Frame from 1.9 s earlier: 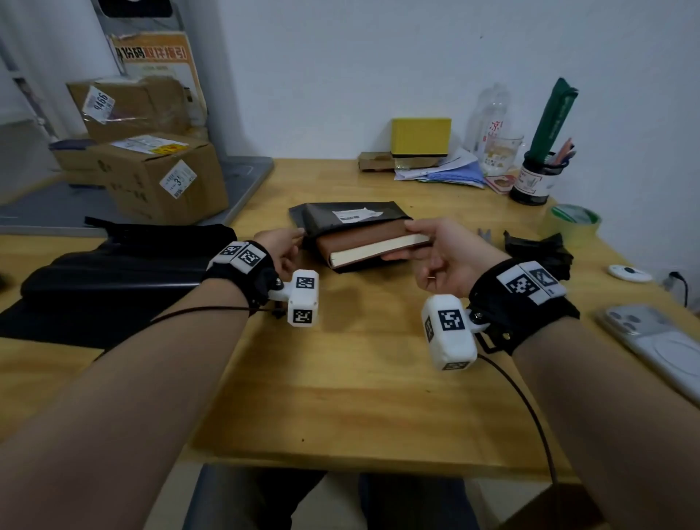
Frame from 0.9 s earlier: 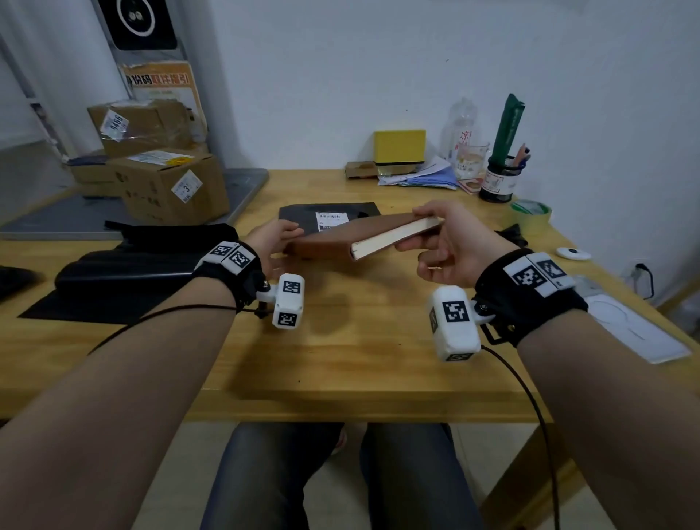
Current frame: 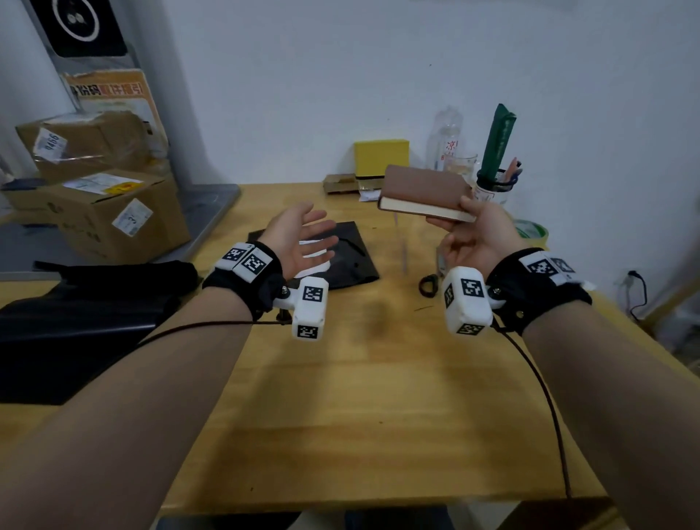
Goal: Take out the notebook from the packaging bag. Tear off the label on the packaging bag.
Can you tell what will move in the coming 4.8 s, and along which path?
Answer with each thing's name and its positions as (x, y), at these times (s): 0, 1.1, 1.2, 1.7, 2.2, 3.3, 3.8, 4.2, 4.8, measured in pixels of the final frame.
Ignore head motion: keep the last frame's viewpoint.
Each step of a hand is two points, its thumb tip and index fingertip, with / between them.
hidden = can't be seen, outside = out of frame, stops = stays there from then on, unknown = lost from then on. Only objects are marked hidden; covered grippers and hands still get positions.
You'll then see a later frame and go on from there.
brown notebook: (427, 193) (407, 224) stops
opened black packaging bag: (334, 254) (334, 254) (334, 254) (334, 254) (294, 243) (305, 223) (318, 207) (318, 204) (325, 205)
white shipping label: (315, 260) (315, 260) (315, 260) (315, 260) (308, 252) (316, 234) (324, 226) (325, 218) (331, 218)
left hand: (313, 204)/(328, 215) (315, 225)/(325, 229) (302, 234)/(310, 234) (262, 270)/(252, 269) (299, 271)/(290, 276) (295, 249)/(297, 249) (299, 242)/(293, 235) (297, 234)/(279, 234) (302, 240)/(302, 232)
right hand: (455, 203)/(449, 211) (406, 226)/(414, 230) (395, 229)/(401, 234) (322, 242)/(312, 242) (323, 253)/(312, 255) (323, 244)/(316, 245) (321, 234)/(316, 235) (322, 225)/(317, 225) (325, 234)/(316, 235)

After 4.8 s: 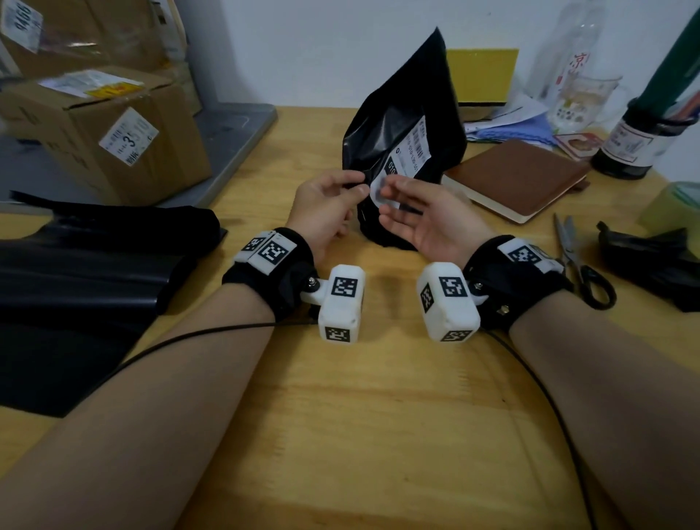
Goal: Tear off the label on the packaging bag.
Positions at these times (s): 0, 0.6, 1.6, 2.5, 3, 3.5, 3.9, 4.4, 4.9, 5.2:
opened black packaging bag: (405, 137) (401, 132) (402, 134) (402, 132) (399, 128) (395, 127) (392, 125) (389, 122) stops
left hand: (364, 189)/(364, 177) (371, 185)/(367, 178) (370, 189)/(367, 177) (367, 188)/(364, 176) (361, 184)/(357, 175) (354, 183)/(352, 174) (351, 185)/(347, 176) (348, 181)/(345, 171) (344, 183)/(340, 170) (343, 181)/(337, 168)
right hand: (398, 183)/(385, 183) (383, 184)/(380, 189) (385, 190)/(384, 193) (387, 191)/(386, 194) (391, 189)/(391, 190) (394, 186)/(392, 186) (395, 185)/(393, 185) (399, 184)/(396, 184) (403, 183)/(399, 184) (405, 181)/(401, 181)

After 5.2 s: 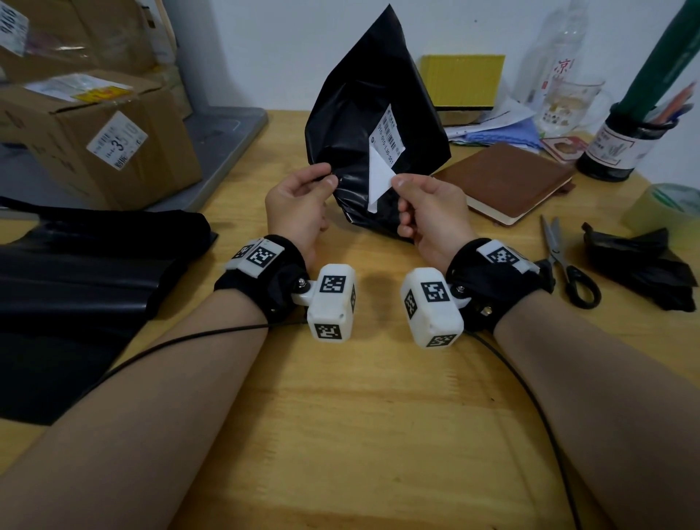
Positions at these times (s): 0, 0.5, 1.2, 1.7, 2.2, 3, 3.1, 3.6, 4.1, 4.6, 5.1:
opened black packaging bag: (375, 122) (373, 123) (372, 124) (370, 126) (366, 129) (363, 132) (362, 132) (360, 134) (355, 139) (352, 141) (347, 143)
white shipping label: (384, 156) (384, 157) (385, 160) (386, 162) (385, 164) (389, 167) (389, 167) (391, 168) (397, 171) (403, 170) (406, 170)
left hand: (333, 184)/(328, 171) (330, 184)/(326, 172) (324, 183)/(319, 172) (321, 182)/(317, 170) (316, 183)/(312, 169) (313, 183)/(308, 170) (311, 183)/(307, 169) (308, 184)/(303, 172) (304, 184)/(299, 172) (304, 180)/(298, 165) (299, 179)/(293, 165)
right hand: (395, 184)/(391, 184) (400, 182)/(395, 183) (405, 180)/(400, 181) (410, 179)/(405, 179) (411, 178)/(405, 179) (417, 178)/(413, 178) (419, 177)/(413, 177) (424, 178)/(417, 179) (437, 180)/(426, 177) (443, 180)/(434, 176) (451, 179)/(441, 175)

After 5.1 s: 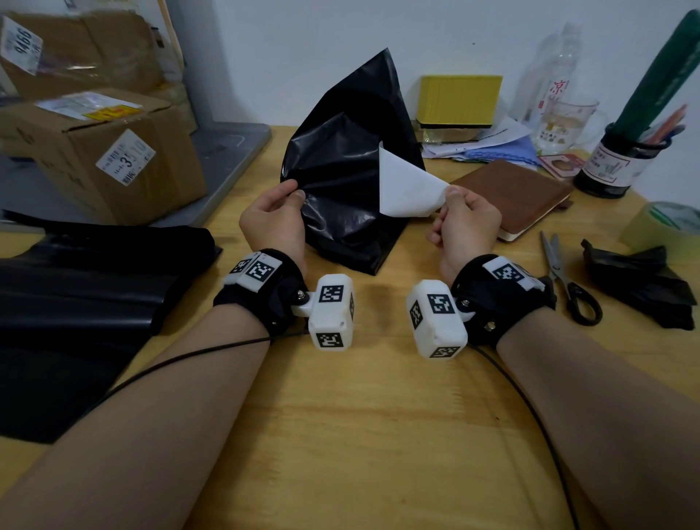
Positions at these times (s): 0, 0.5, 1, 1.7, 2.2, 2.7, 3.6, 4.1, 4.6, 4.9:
opened black packaging bag: (351, 161) (349, 162) (344, 163) (338, 163) (336, 164) (334, 166) (337, 230) stops
white shipping label: (408, 187) (411, 187) (412, 186) (417, 185) (423, 183) (434, 180) (432, 237) (430, 309) (404, 434) (402, 478)
left hand: (303, 195)/(298, 182) (300, 194)/(294, 181) (295, 197)/(290, 184) (290, 197)/(283, 185) (287, 200)/(279, 185) (282, 202)/(275, 189) (402, 187)/(418, 248) (379, 323)/(385, 332) (365, 453)/(357, 460) (377, 501)/(356, 505)
right hand: (452, 196)/(443, 192) (456, 198)/(448, 193) (460, 199)/(452, 193) (467, 201)/(458, 195) (474, 202)/(466, 197) (485, 202)/(478, 198) (399, 237)/(398, 251) (504, 301)/(488, 364) (449, 512)/outside outside

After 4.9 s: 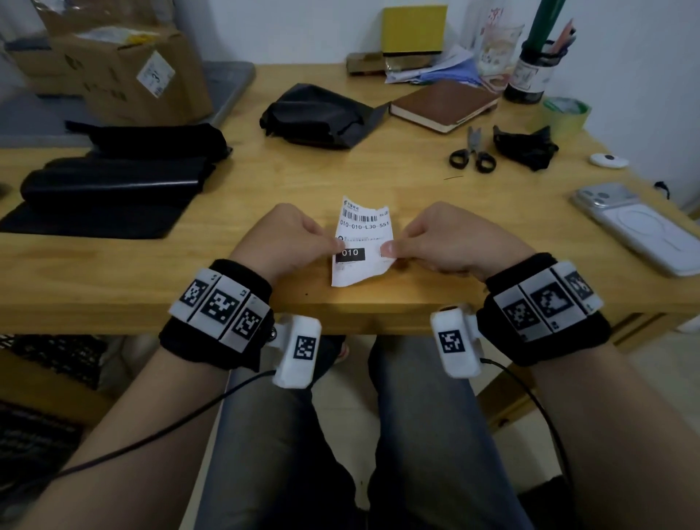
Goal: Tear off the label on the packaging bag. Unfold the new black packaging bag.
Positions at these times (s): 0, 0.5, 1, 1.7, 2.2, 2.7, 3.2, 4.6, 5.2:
opened black packaging bag: (320, 116) (320, 116) (320, 116) (320, 116) (320, 116) (320, 96) (327, 38) (524, 142) (524, 142)
white shipping label: (363, 243) (365, 249) (366, 258) (357, 254) (367, 255) stops
left hand: (347, 238)/(337, 247) (354, 243)/(335, 252) (360, 176)/(358, 193) (348, 222)/(354, 240) (339, 151)/(340, 150) (309, 125)/(311, 118) (312, 34)/(333, 19) (295, 102)/(309, 109) (246, 162)/(250, 164)
right hand: (380, 245)/(395, 263) (377, 260)/(400, 266) (392, 163)/(387, 177) (372, 222)/(368, 248) (388, 135)/(380, 157) (372, 103)/(369, 124) (347, 52)/(341, 59) (376, 82)/(377, 115) (309, 108)/(315, 135)

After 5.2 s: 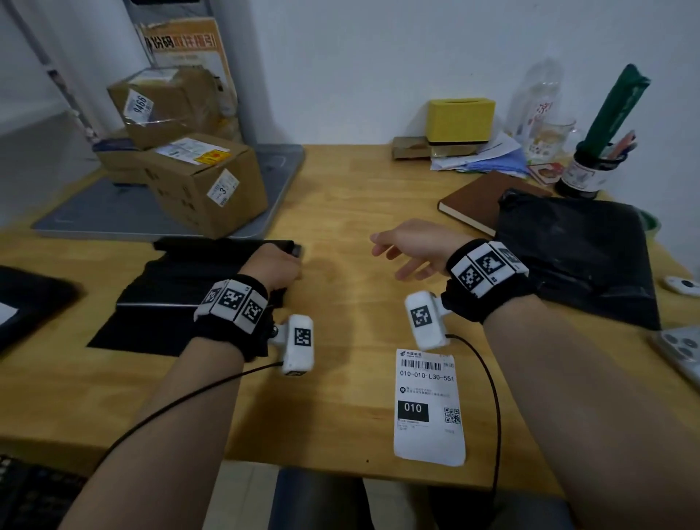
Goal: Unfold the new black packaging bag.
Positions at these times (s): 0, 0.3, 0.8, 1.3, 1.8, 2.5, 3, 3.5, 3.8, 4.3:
stack of black packaging bags: (180, 293) (248, 289) (303, 258) (307, 268) (304, 280) (327, 284) (344, 274) (344, 274) (347, 268) (335, 257)
new black packaging bag: hidden hidden (354, 231) (352, 231) (349, 242) (343, 228) (360, 223) (382, 178) (389, 178) (390, 217)
left hand: (301, 275)/(304, 274) (368, 275)/(359, 277) (376, 262)/(385, 275) (352, 247)/(357, 253) (337, 268)/(337, 286) (319, 231)/(318, 232) (352, 207)/(353, 212) (363, 175)/(372, 168) (339, 223)/(330, 224) (348, 240)/(330, 247)
right hand: (368, 234)/(371, 256) (372, 234)/(374, 255) (389, 234)/(385, 233) (366, 254)/(371, 257) (375, 273)/(381, 259) (363, 215)/(376, 206) (361, 192)/(370, 187) (374, 203)/(366, 202) (441, 163)/(430, 159) (418, 205)/(410, 203)

